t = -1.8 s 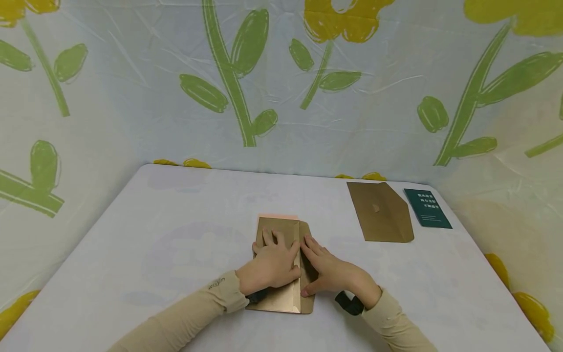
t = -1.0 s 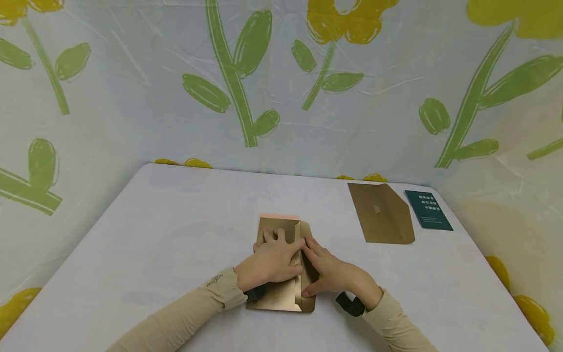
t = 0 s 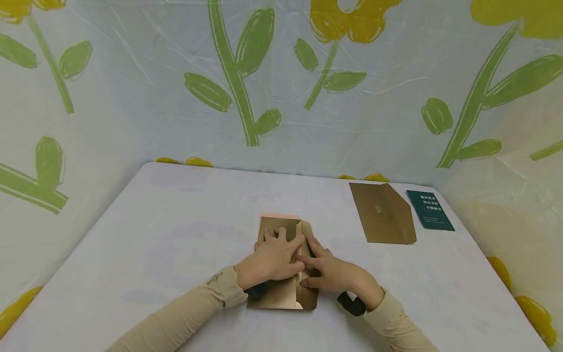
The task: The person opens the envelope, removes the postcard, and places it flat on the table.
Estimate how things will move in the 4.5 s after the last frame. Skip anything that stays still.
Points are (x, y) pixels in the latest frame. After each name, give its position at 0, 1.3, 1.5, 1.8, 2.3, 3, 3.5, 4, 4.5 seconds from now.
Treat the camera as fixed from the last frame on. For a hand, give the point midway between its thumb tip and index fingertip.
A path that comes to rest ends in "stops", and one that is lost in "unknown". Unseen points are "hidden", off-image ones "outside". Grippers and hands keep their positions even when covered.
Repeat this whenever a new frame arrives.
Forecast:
right hand: (300, 271) (298, 266) (299, 264) (300, 265) (313, 271) (298, 267) (303, 270) (312, 267) (311, 247)

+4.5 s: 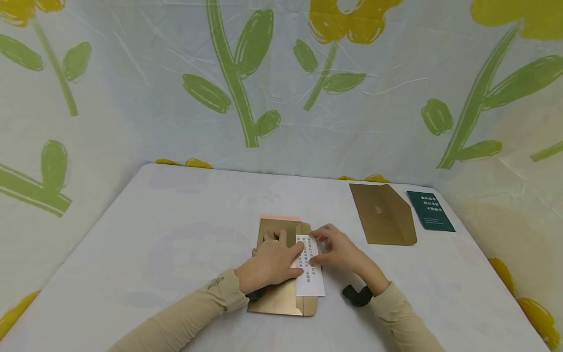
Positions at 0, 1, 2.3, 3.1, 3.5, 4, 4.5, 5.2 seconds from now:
gold envelope: (281, 265) (282, 266) (281, 266) (281, 267) (281, 266) (281, 266) (282, 266) (287, 279)
white postcard with green stripe: (308, 266) (310, 266) (327, 268) (342, 268) (344, 268) (344, 269) (344, 268) (350, 278)
left hand: (302, 263) (301, 264) (302, 263) (299, 266) (297, 267) (300, 263) (293, 278) (299, 301)
right hand: (311, 249) (318, 246) (336, 249) (351, 248) (353, 250) (346, 244) (330, 265) (333, 282)

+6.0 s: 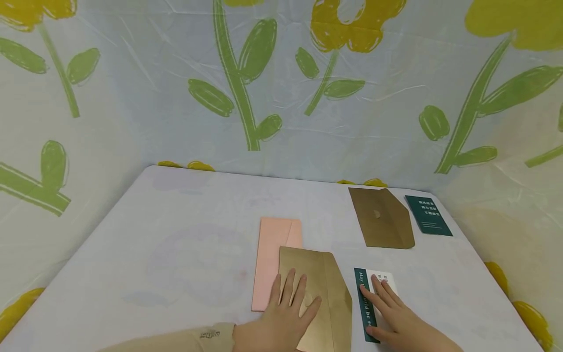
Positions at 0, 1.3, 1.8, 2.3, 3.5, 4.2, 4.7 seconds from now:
gold envelope: (310, 302) (356, 313) (362, 312) (380, 310) (407, 307) stops
white postcard with green stripe: (379, 305) (434, 314) (447, 311) (459, 307) (480, 306) stops
left hand: (319, 329) (364, 327) (348, 328) (367, 312) (403, 331) stops
right hand: (362, 310) (413, 314) unknown

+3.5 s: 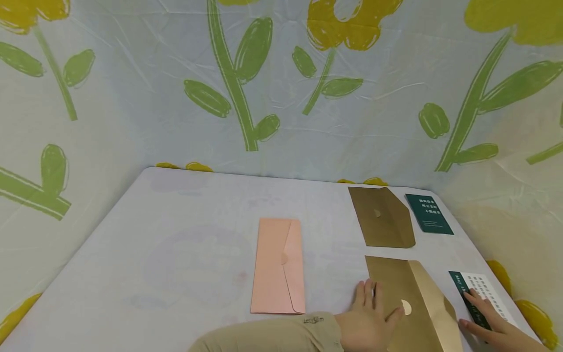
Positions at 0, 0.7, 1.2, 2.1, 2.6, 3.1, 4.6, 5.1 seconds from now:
left hand: (404, 333) (410, 332) (408, 332) (408, 334) (408, 331) (353, 295) (288, 273) unknown
right hand: (462, 310) (466, 311) (463, 309) (463, 308) (462, 301) (424, 260) (369, 236) (366, 234)

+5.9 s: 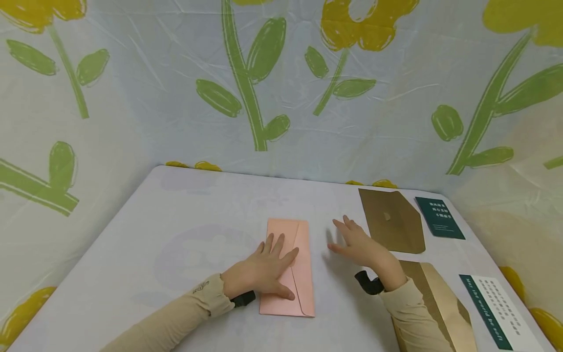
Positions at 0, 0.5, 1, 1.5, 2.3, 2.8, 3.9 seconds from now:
right hand: (333, 235) (307, 260) (300, 269) stops

